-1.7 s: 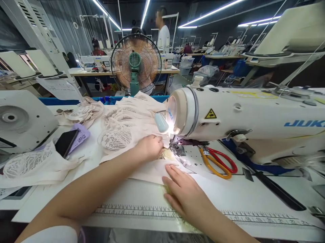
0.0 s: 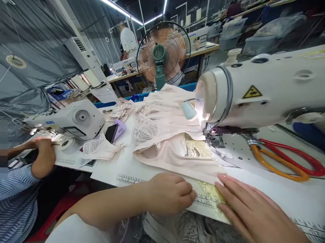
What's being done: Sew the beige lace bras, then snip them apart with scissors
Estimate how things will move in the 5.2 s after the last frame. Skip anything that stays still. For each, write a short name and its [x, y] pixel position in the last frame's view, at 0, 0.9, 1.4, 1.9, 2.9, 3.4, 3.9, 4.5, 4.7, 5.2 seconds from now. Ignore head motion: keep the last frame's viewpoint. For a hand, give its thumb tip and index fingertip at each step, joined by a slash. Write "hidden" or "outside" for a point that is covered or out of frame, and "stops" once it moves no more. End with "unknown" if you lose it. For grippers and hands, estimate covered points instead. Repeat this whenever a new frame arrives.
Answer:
beige lace bra: [155, 148] [171, 160] [161, 152] [199, 162] [157, 150] [163, 153] [163, 157] [165, 157] [164, 156] [166, 154]
left hand: [191, 204]/[194, 195] [143, 153]/[147, 152] [160, 154]/[158, 156] [169, 140]/[164, 146] [192, 150]/[192, 155] [195, 128]/[191, 130] [196, 157]/[200, 148] [200, 154]/[202, 144] stops
right hand: [221, 207]/[213, 186] [274, 179]/[271, 185] [227, 159]/[228, 163] unknown

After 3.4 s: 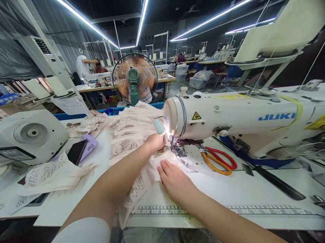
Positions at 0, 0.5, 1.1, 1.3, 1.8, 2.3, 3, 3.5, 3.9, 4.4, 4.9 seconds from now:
beige lace bra: [138, 170] [140, 173] [142, 170] [141, 169] [144, 165] [144, 164] [143, 162] [139, 159] [139, 155] [143, 151] [143, 150]
left hand: [165, 142]/[162, 144] [167, 169]/[170, 160] [171, 166]/[171, 156] [171, 166]/[171, 157] [171, 166]/[171, 156] [171, 166]/[171, 156] [170, 160]/[170, 154] [168, 171]/[174, 169] [169, 167]/[175, 166] [169, 164]/[176, 165] [170, 165]/[177, 163]
right hand: [165, 175]/[159, 166] [176, 175]/[167, 170] [183, 182]/[176, 174] [184, 182]/[176, 175] [185, 181]/[177, 175] [186, 180]/[177, 175] [184, 180]/[175, 171] [183, 178]/[176, 169] stops

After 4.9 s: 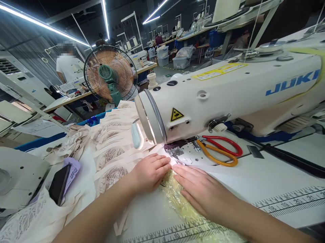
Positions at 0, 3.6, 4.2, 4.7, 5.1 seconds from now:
beige lace bra: [122, 175] [116, 144] stops
beige lace bra: hidden outside [122, 214] [119, 197] [123, 184]
left hand: [166, 174]/[174, 168] outside [102, 197]/[111, 186] [133, 172]/[130, 167] [162, 157]/[165, 150]
right hand: [183, 187]/[174, 178] outside [165, 177]/[164, 180] [167, 178]/[163, 175] [172, 179]/[163, 171]

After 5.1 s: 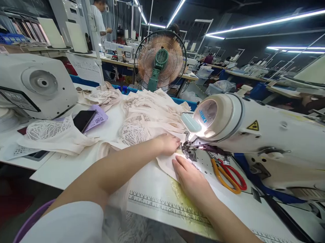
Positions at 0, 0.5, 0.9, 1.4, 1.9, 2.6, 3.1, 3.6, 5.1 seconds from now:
beige lace bra: [132, 150] [132, 147] [134, 146] [134, 145] [134, 144] [138, 144] [140, 142] [138, 141] [135, 152]
left hand: [178, 150]/[181, 147] [178, 163]/[178, 161] [183, 167]/[183, 154] [187, 164]/[184, 152] [185, 163]/[183, 155] [175, 168]/[184, 167] [175, 160]/[183, 160] [172, 159]/[183, 160] [128, 146]/[135, 141]
right hand: [181, 170]/[173, 160] [183, 170]/[172, 162] [197, 185]/[189, 178] [195, 187]/[187, 180] [195, 188]/[186, 178] [196, 188]/[184, 177] [197, 187]/[186, 179] [197, 187]/[186, 178] [136, 210]/[135, 217]

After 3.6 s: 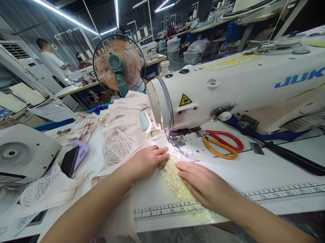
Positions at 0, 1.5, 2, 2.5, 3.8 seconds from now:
beige lace bra: [117, 162] [118, 174] [127, 189] [134, 175] [137, 179]
left hand: [159, 160]/[170, 155] [112, 170]/[119, 161] [114, 166]/[113, 168] [161, 149]/[160, 147] [170, 166]/[168, 153]
right hand: [187, 179]/[176, 174] [137, 233]/[137, 242] [234, 169]/[223, 178] [163, 174]/[164, 177] [185, 186]/[176, 177]

